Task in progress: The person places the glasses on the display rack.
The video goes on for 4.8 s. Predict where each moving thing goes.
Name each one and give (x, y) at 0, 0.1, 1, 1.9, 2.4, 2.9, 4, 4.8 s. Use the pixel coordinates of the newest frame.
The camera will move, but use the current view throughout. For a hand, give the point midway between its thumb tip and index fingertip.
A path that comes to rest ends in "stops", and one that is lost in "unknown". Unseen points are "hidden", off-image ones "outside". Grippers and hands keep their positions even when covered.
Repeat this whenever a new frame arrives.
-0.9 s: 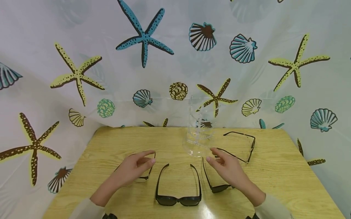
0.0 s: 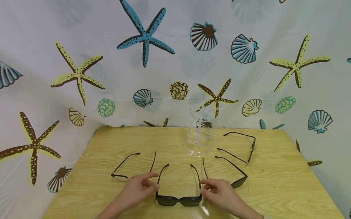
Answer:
thick-framed black sunglasses: (179, 200) (179, 200) (179, 197) (183, 180) (187, 168) (190, 160) (193, 150) (195, 143)
left hand: (153, 173) (153, 174) (154, 174) (159, 157) (164, 150) (167, 144) (171, 136) (173, 131)
right hand: (188, 178) (187, 180) (185, 180) (189, 167) (193, 158) (195, 151) (200, 145) (200, 139)

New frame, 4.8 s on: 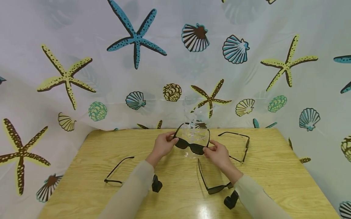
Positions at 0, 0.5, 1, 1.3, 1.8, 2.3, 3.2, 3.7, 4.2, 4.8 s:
left hand: (168, 132) (169, 130) (170, 129) (170, 129) (170, 130) (170, 130) (167, 132) (172, 143) (185, 162) (194, 175)
right hand: (195, 140) (196, 138) (196, 137) (196, 138) (196, 138) (196, 138) (200, 138) (207, 145) (218, 156) (220, 161)

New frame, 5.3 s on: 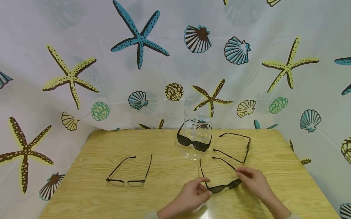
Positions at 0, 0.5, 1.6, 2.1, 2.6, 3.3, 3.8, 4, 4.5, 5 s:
thin-armed dark sunglasses: (227, 186) (227, 186) (219, 184) (213, 182) (208, 178) (200, 171) (195, 165) (194, 162) (192, 156) (191, 153)
left hand: (199, 179) (199, 179) (190, 171) (185, 168) (179, 162) (173, 155) (170, 148) (170, 146) (172, 142) (172, 138)
right hand: (221, 165) (221, 166) (217, 166) (214, 163) (210, 160) (203, 157) (199, 153) (199, 152) (196, 148) (195, 147)

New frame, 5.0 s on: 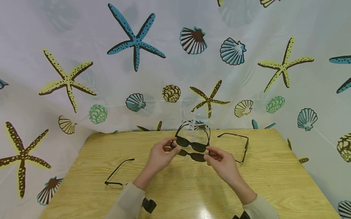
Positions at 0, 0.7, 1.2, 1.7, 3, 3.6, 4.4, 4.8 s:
thin-armed dark sunglasses: (189, 154) (189, 150) (189, 145) (189, 142) (190, 138) stops
left hand: (170, 139) (170, 136) (170, 132) (170, 129) (172, 125) stops
right hand: (193, 148) (193, 144) (192, 141) (192, 138) (193, 133) stops

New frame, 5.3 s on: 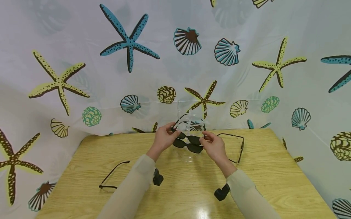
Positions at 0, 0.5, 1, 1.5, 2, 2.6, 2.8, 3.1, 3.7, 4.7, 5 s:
clear-lens eyeglasses: (115, 187) (115, 187) (115, 187) (115, 187) (115, 187) (115, 187) (115, 187) (115, 187) (116, 188) (123, 185) (127, 181)
left hand: (169, 124) (167, 125) (163, 128) (147, 142) (123, 152) (106, 161) (103, 165) (103, 170) (103, 171) (108, 168) (112, 163)
right hand: (189, 133) (190, 132) (192, 134) (185, 145) (168, 154) (152, 165) (148, 167) (143, 170) (135, 174) (136, 169) (141, 165)

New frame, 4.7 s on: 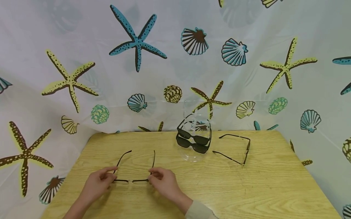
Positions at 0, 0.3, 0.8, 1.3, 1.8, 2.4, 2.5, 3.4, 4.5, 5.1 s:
clear-lens eyeglasses: (131, 181) (135, 177) (145, 174) (155, 167) (163, 160) (173, 152) (175, 151) (186, 142) (189, 134) (190, 129)
left hand: (114, 165) (119, 161) (128, 155) (137, 147) (143, 141) (153, 136) (155, 136) (165, 129) (169, 124) (170, 120)
right hand: (142, 167) (147, 163) (156, 160) (166, 155) (173, 150) (181, 144) (183, 143) (191, 137) (193, 131) (194, 125)

